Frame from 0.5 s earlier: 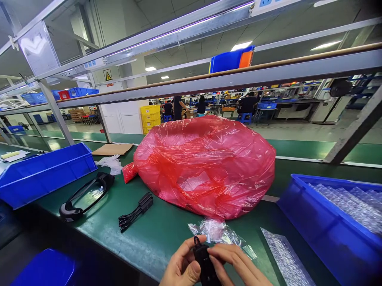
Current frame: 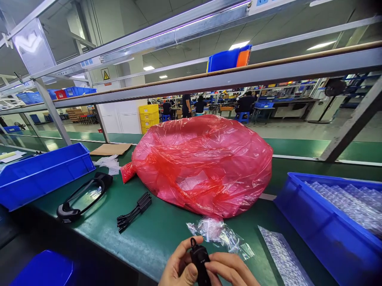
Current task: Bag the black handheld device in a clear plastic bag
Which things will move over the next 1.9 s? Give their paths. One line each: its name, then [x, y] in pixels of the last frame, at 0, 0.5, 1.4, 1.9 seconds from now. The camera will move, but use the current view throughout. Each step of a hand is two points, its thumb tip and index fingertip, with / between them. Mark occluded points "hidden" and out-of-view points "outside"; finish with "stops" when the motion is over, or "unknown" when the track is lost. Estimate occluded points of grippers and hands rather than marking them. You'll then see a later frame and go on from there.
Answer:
black handheld device with cable: [201, 263] [198, 261] [210, 201] [223, 193]
left hand: [194, 269]/[199, 240] [189, 258]/[195, 236] [195, 188]/[197, 189] [187, 178]/[183, 174]

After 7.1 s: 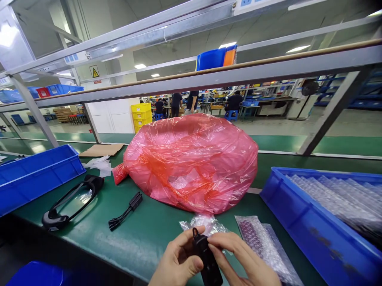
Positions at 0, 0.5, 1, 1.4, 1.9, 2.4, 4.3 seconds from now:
black handheld device with cable: [207, 260] [209, 263] [201, 260] [184, 244] [205, 201] [213, 198] hidden
clear protective film strip: hidden hidden [219, 253] [201, 225] hidden hidden hidden
left hand: [200, 262]/[205, 230] [204, 270]/[208, 233] [192, 258]/[197, 230] [175, 239]/[177, 221] [185, 185]/[190, 192] [162, 178]/[163, 179] [244, 274]/[250, 266]

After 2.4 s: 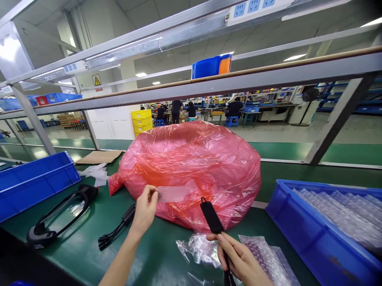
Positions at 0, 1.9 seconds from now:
left hand: [156, 191]/[157, 192] outside

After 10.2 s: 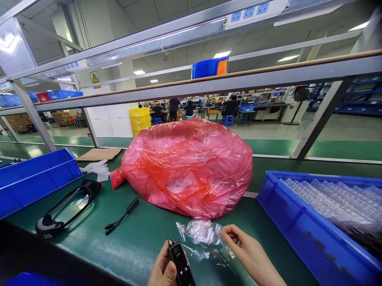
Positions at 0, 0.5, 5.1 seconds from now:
black handheld device with cable: [132, 206] [132, 206] [146, 213]
clear protective film strip: [223, 241] [208, 234] hidden
right hand: [221, 231]/[224, 238] [207, 236]/[208, 242] unknown

